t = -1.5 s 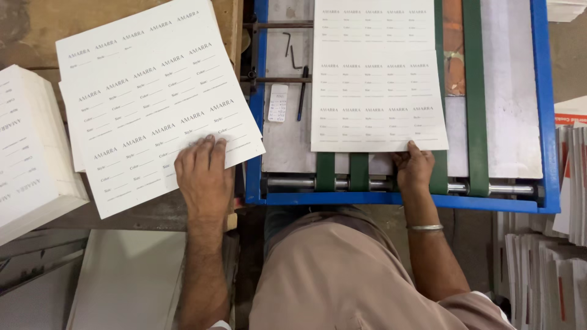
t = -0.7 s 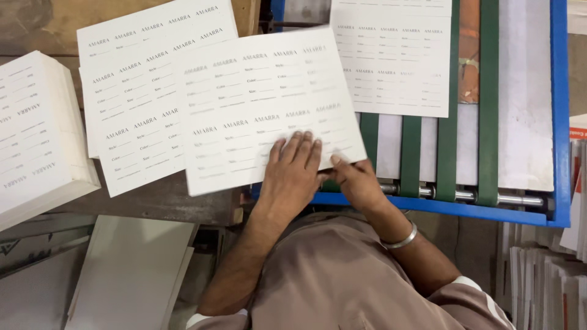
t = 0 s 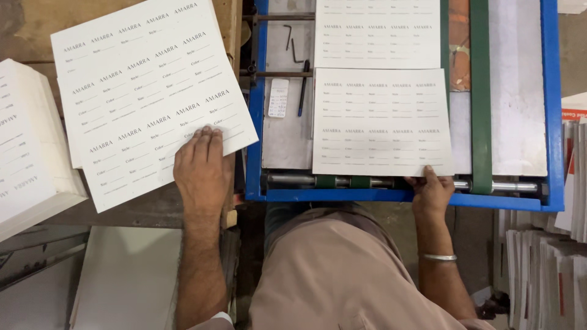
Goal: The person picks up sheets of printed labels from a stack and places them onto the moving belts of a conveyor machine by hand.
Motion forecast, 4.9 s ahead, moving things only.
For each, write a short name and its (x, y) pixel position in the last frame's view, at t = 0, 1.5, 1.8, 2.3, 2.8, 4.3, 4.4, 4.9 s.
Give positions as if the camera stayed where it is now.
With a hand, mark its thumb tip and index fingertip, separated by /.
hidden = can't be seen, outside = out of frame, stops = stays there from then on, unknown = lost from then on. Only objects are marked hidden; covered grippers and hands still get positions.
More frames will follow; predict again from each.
printed label sheet: (382, 121) (378, 24) (378, 24) (378, 24) (378, 24) hidden hidden hidden
printed label sheet: (158, 117) (385, 113) (390, 136) (387, 110) outside stops
printed label sheet: hidden (114, 101) (133, 98) (154, 123) (183, 115) (392, 112) (392, 106) (392, 75)
left hand: (220, 149)/(217, 133) (227, 130)/(204, 100) (209, 114)/(197, 100) (234, 147)/(230, 133) (232, 150)/(231, 135) (234, 219)/(211, 202) (244, 196)/(222, 175) (228, 166)/(226, 155)
right hand: (429, 165)/(427, 162) (437, 145)/(438, 138) (437, 175)/(440, 175) (418, 145)/(414, 144) (412, 156)/(405, 153) (433, 156)/(428, 153) (428, 145)/(423, 143) (421, 120)/(411, 122)

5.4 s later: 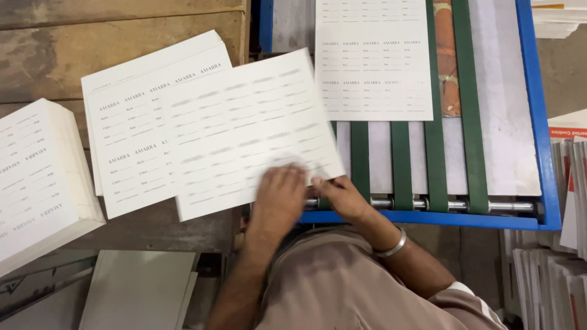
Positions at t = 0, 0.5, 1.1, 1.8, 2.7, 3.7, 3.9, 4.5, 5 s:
printed label sheet: (255, 134) (387, 127) (377, 112) (375, 83) (375, 83) hidden hidden hidden hidden
printed label sheet: (147, 142) (170, 130) (178, 136) (262, 140) (384, 138) (361, 82) stops
printed label sheet: hidden hidden hidden (147, 147) (185, 129) (217, 151) (227, 149) (187, 113) (195, 120)
printed label sheet: hidden hidden hidden hidden hidden hidden (252, 131) (378, 139) (377, 110)
left hand: (299, 187)/(299, 171) (229, 168)/(229, 149) (241, 174)/(238, 162) (336, 208)/(326, 174) (256, 172)/(241, 142) (290, 176)/(277, 163) (296, 181)/(290, 163) (242, 170)/(229, 152) (237, 171)/(228, 160)
right hand: (316, 172)/(308, 158) (428, 164)/(431, 163) (411, 150)/(407, 150) (337, 170)/(331, 161) (428, 178)/(428, 173) (329, 190)/(317, 167) (314, 167)/(305, 158) (423, 179)/(423, 173) (410, 152)/(403, 153)

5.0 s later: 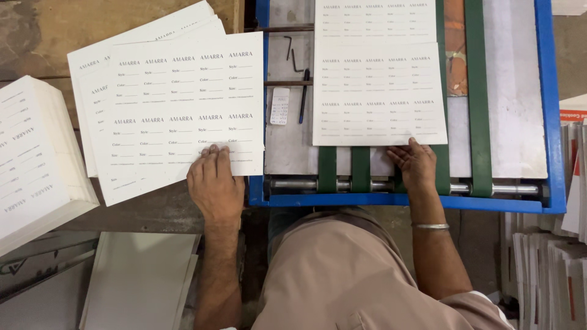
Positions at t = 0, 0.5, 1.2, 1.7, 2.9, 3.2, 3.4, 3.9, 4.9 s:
printed label sheet: (186, 106) (199, 114) (385, 113) (373, 106) (340, 36) (340, 36) (340, 36) (340, 36) hidden
printed label sheet: (379, 94) (361, 27) (361, 27) (361, 27) hidden hidden hidden hidden hidden
printed label sheet: (160, 128) (160, 128) (163, 114) (171, 124) (253, 121) (376, 100) (379, 119) (375, 91) (352, 34)
printed label sheet: hidden hidden hidden hidden (147, 125) (167, 117) (171, 122) (174, 123) (312, 112)
left hand: (234, 158)/(224, 147) (250, 171)/(245, 147) (233, 153)/(231, 135) (234, 159)/(229, 143) (315, 180)/(302, 149) (241, 154)/(234, 131) (236, 154)/(236, 138) (228, 164)/(226, 141) (277, 163)/(259, 134)
right hand: (413, 137)/(405, 139) (338, 165)/(329, 150) (439, 150)/(448, 144) (427, 142)/(427, 141) (348, 146)/(344, 145) (440, 135)/(444, 135) (440, 155)/(446, 151) (427, 128)/(426, 124) (394, 134)/(389, 127)

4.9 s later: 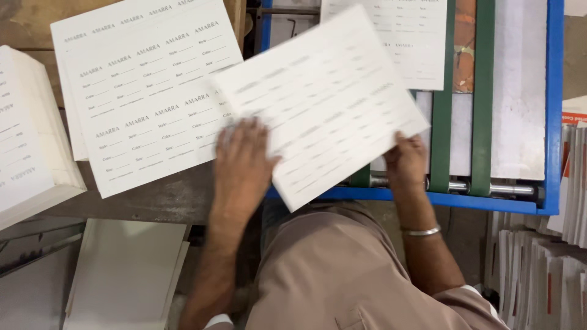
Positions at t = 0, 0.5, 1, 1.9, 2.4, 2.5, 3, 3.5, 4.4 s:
printed label sheet: (319, 105) (380, 115) (381, 83) (375, 15) (375, 15) (375, 15) hidden hidden hidden
printed label sheet: (160, 108) (169, 105) (169, 110) (328, 94) (375, 106) (374, 102) (385, 80) (409, 36) (409, 36)
printed label sheet: hidden hidden hidden (160, 104) (165, 104) (166, 103) (167, 112) (149, 87) (380, 121)
left hand: (280, 156)/(263, 125) (233, 144)/(234, 132) (226, 150)/(221, 130) (259, 154)/(239, 125) (230, 145)/(229, 126) (239, 149)/(228, 126) (236, 146)/(232, 134) (209, 132)/(203, 105) (226, 140)/(224, 121)
right hand: (399, 133)/(395, 126) (424, 163)/(421, 158) (413, 130)/(406, 128) (405, 134)/(402, 126) (425, 160)/(423, 154) (424, 154)/(422, 149) (418, 136)/(413, 130) (368, 147)/(359, 137) (428, 168)/(426, 162)

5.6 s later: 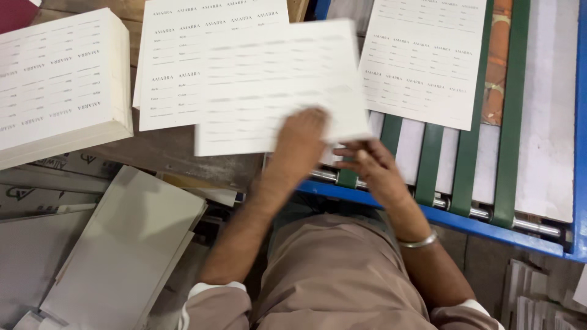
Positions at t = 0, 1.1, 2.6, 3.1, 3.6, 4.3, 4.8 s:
printed label sheet: (280, 89) (414, 111) (426, 29) (426, 29) hidden hidden hidden
printed label sheet: (183, 69) (218, 76) (410, 132) (412, 110) (422, 38) stops
printed label sheet: hidden hidden (231, 65) (231, 71) (291, 74) (419, 122) (416, 110)
printed label sheet: hidden hidden hidden hidden (186, 74) (214, 76) (219, 78)
left hand: (325, 141)/(327, 112) (269, 116)/(268, 101) (264, 116)/(267, 106) (263, 122)/(264, 104) (320, 144)/(330, 118) (260, 112)/(263, 98) (266, 119)/(262, 99)
right hand: (361, 151)/(351, 139) (444, 154)/(438, 150) (453, 180)/(448, 180) (445, 159)/(435, 158) (359, 155)/(353, 138) (457, 178)/(459, 177) (450, 162)/(446, 161)

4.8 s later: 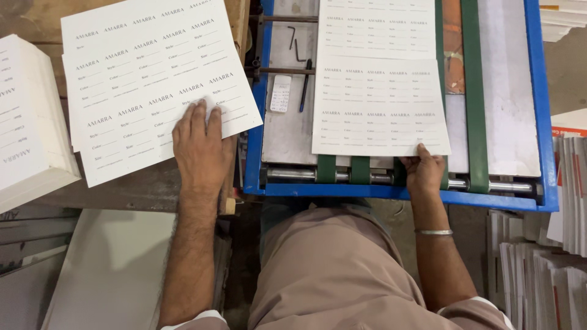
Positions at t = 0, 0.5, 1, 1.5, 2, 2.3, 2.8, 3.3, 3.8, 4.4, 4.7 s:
printed label sheet: (380, 106) (363, 17) (363, 17) (363, 17) (363, 17) (363, 17) hidden hidden hidden hidden hidden
printed label sheet: (161, 97) (170, 92) (351, 82) (386, 125) (373, 99) (375, 85) (370, 20) (370, 20) (370, 20) hidden hidden
printed label sheet: hidden hidden (145, 66) (141, 73) (162, 96) (169, 90) (201, 102) (353, 101) (375, 112) (370, 71) (370, 71)
printed label sheet: hidden hidden hidden hidden hidden hidden (104, 82) (104, 82) (168, 92) (170, 95) (165, 92)
left hand: (226, 131)/(216, 110) (226, 122)/(225, 97) (260, 122)/(227, 81) (204, 101)/(187, 77) (234, 124)/(232, 106) (233, 131)/(235, 113) (264, 144)/(263, 112) (246, 138)/(217, 103) (224, 130)/(222, 120) (233, 152)/(224, 127) (225, 138)/(222, 114)
right hand: (421, 142)/(418, 141) (380, 142)/(374, 134) (409, 133)/(406, 134) (429, 166)/(428, 162) (418, 138)/(415, 134) (417, 128)/(409, 127) (346, 155)/(337, 141) (420, 137)/(423, 141) (428, 156)/(430, 153) (410, 137)/(405, 134) (365, 143)/(355, 133)

